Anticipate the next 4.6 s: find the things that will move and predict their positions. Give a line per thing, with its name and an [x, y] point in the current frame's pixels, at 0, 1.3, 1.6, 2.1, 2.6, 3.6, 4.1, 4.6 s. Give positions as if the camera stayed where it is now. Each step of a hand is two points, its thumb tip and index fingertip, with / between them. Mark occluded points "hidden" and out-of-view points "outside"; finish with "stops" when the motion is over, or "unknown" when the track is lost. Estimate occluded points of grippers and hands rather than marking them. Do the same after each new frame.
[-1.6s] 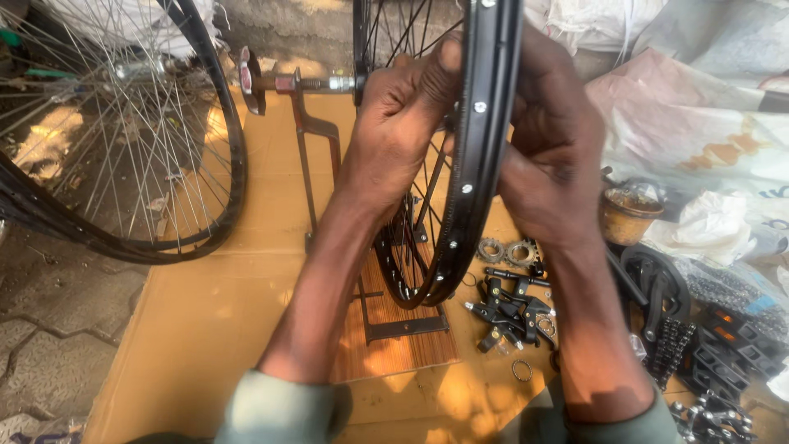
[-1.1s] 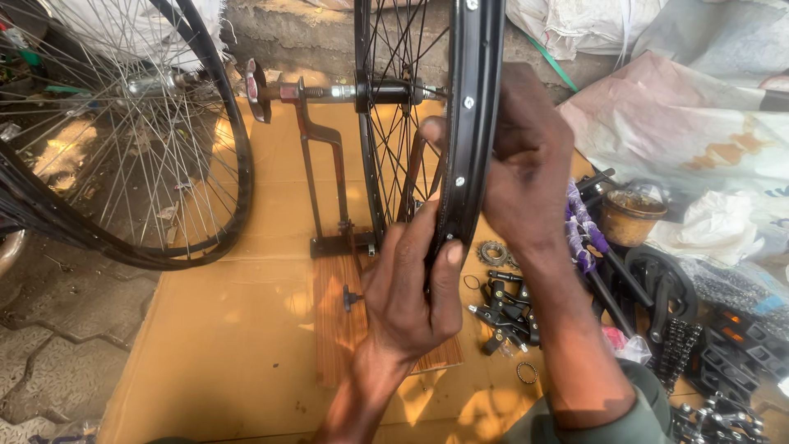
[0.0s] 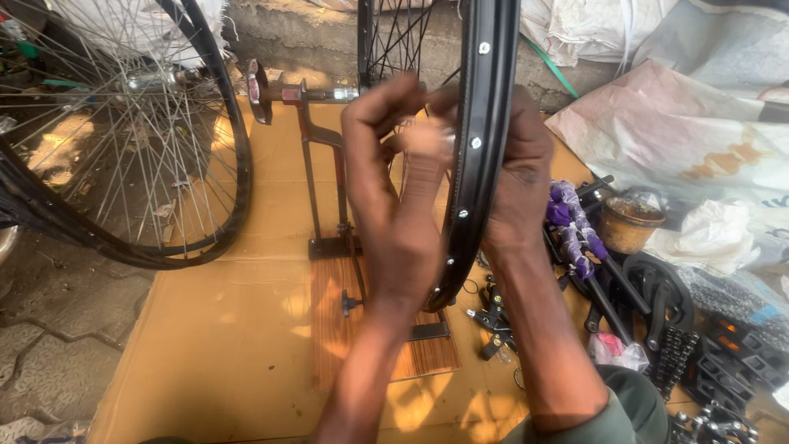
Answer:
black bicycle wheel with black hub and spokes: [462, 148] [455, 164] [442, 157] [460, 140] [461, 135] [460, 147] [462, 166] [459, 152]
round silver spoke wrench: [446, 142] hidden [506, 121] [472, 118] [445, 115] [446, 115] [458, 110] hidden
left hand: [463, 143]/[440, 92] [444, 100]/[474, 149] [373, 175]/[391, 166] [464, 170]/[438, 112] [475, 132]/[451, 75] [478, 128]/[450, 81] [437, 87]/[485, 113] [430, 89]/[483, 100]
right hand: [448, 143]/[465, 113] [443, 175]/[474, 165] [471, 154]/[494, 144] [448, 154]/[449, 133] [482, 102]/[470, 69] [485, 108]/[479, 96] [455, 154]/[480, 85] [432, 156]/[461, 83]

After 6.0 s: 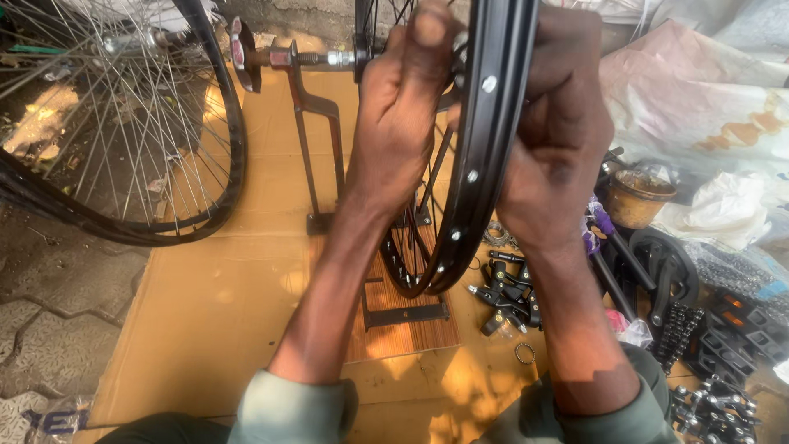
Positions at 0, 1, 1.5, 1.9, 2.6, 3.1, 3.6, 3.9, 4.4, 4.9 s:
black bicycle wheel with black hub and spokes: [462, 138] [466, 100] [459, 135] [466, 138] [462, 146] [461, 139] [452, 135] [450, 120] [460, 102] [459, 131]
round silver spoke wrench: [459, 59] [453, 83] [452, 91] [451, 98] [454, 92] [456, 88] [447, 89] [445, 13] [449, 29] [453, 46]
left hand: [420, 45]/[479, 61] [493, 76]/[463, 3] [418, 76]/[475, 107] [419, 86]/[470, 96] [442, 73]/[483, 109] [423, 73]/[469, 116] [434, 224]/[420, 197] [466, 187]/[450, 146] [496, 57]/outside [430, 68]/[469, 45]
right hand: [467, 102]/[494, 85] [481, 65]/[474, 54] [450, 126]/[480, 66] [425, 126]/[460, 62] [458, 134]/[466, 68] [436, 157]/[461, 57] [416, 117]/[456, 74] [454, 46]/[464, 49] [487, 51]/[480, 29] [469, 80]/[508, 14]

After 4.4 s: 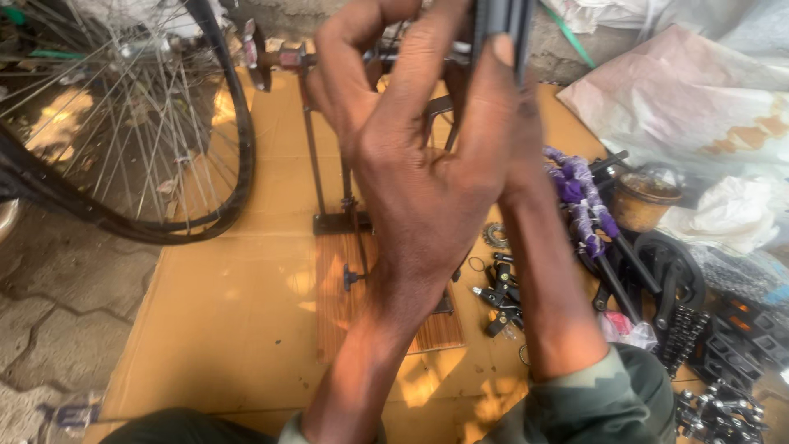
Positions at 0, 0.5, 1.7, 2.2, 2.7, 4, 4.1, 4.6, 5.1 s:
black bicycle wheel with black hub and spokes: [462, 105] [462, 133] [465, 140] [451, 132] [465, 105] [464, 134] [463, 131] [459, 138] [459, 121]
round silver spoke wrench: [452, 35] [456, 52] [467, 70] [454, 65] hidden hidden [449, 86] hidden hidden
left hand: [496, 62]/[466, 4] [433, 73]/[471, 51] [438, 55]/[487, 50] [434, 223]/[425, 184] [485, 109]/[454, 34] [417, 61]/[483, 75] [390, 65]/[470, 71] [453, 29]/[470, 84] [459, 190]/[431, 136]
right hand: [490, 56]/[483, 35] [471, 84]/[509, 22] [456, 124]/[490, 47] [439, 85]/[487, 29] [460, 98]/[467, 116] [439, 112]/[461, 69] [425, 97]/[468, 74] [444, 125]/[475, 118] [462, 165]/[469, 132]

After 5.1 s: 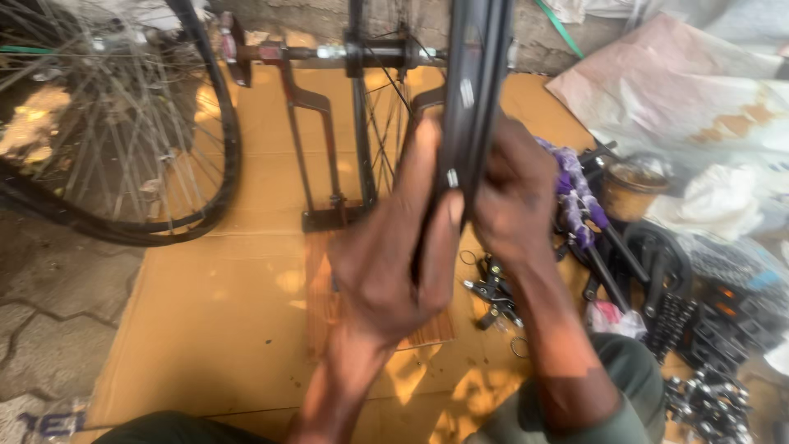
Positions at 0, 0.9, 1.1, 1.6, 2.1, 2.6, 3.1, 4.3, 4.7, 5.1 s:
black bicycle wheel with black hub and spokes: [444, 113] [450, 127] [445, 127] [438, 118] [441, 101] [455, 131] [451, 128] [444, 98] [440, 98] [444, 134]
round silver spoke wrench: hidden [451, 32] [471, 42] [515, 62] [426, 57] hidden hidden hidden [431, 59] [434, 79]
left hand: [446, 185]/[415, 129] [419, 27]/[472, 59] [429, 33]/[476, 47] [449, 179]/[432, 121] [464, 66]/[435, 13] [422, 33]/[474, 69] [410, 42]/[478, 69] [449, 119]/[415, 63] [455, 87]/[385, 27] [409, 63]/[462, 61]
right hand: [449, 159]/[456, 124] [457, 89]/[484, 24] [427, 106]/[456, 18] [461, 99]/[504, 39] [478, 50]/[459, 21] [459, 91]/[466, 30] [444, 118]/[460, 43] [447, 95]/[446, 97] [446, 63]/[473, 18] [447, 98]/[470, 54]

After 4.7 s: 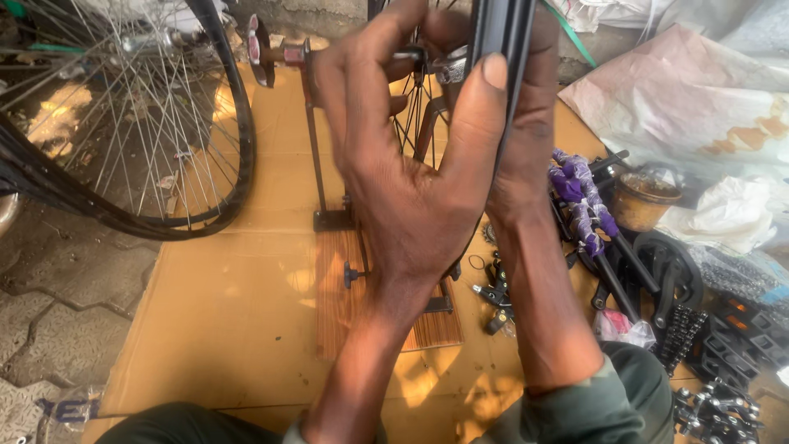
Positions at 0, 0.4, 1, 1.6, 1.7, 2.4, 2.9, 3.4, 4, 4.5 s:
black bicycle wheel with black hub and spokes: [459, 105] [461, 140] [465, 138] [462, 142] [456, 145] [448, 170] [445, 190] stops
round silver spoke wrench: [452, 68] [456, 87] hidden hidden hidden [496, 282] [464, 298] [465, 297] [478, 293] hidden
left hand: [480, 95]/[414, 37] [434, 71]/[483, 70] [433, 56]/[491, 73] [442, 53]/[477, 103] [453, 55]/[484, 107] [384, 257]/[410, 246] [329, 420]/[359, 364] [366, 421]/[365, 365] [405, 354]/[369, 310] [440, 292]/[409, 259]
right hand: [468, 72]/[495, 29] [469, 105]/[492, 64] [452, 145]/[472, 64] [449, 135]/[485, 112] [444, 145]/[477, 120] [486, 293]/[489, 293] [453, 317]/[458, 310] [452, 315]/[456, 309] [474, 308]/[470, 304] [470, 299]/[467, 306]

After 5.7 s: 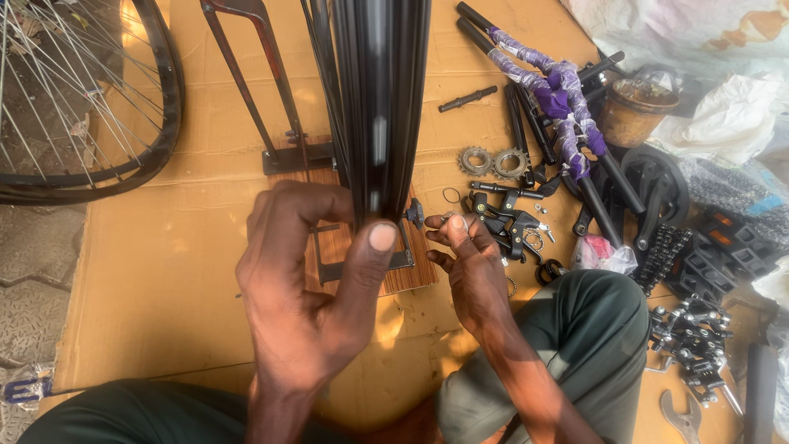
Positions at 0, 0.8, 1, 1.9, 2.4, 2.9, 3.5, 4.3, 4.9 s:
black bicycle wheel with black hub and spokes: [374, 105] [371, 109] [378, 114] [372, 110] [368, 100] [366, 51] [369, 26] [397, 45] [372, 54]
round silver spoke wrench: [461, 226] [461, 228] [456, 230] [451, 233] [452, 232] [439, 170] [429, 131] [391, 27] outside
left hand: [379, 226]/[344, 213] [277, 208]/[315, 189] [360, 238]/[334, 202] [362, 238]/[348, 228] [379, 218]/[368, 216] [379, 225]/[366, 212] [380, 198]/[351, 153] outside outside
right hand: [458, 218]/[444, 227] [454, 221]/[441, 231] [451, 223]/[439, 236] [443, 228]/[431, 242] [447, 228]/[433, 238] [426, 199]/[462, 144] [416, 171]/[439, 92] outside outside

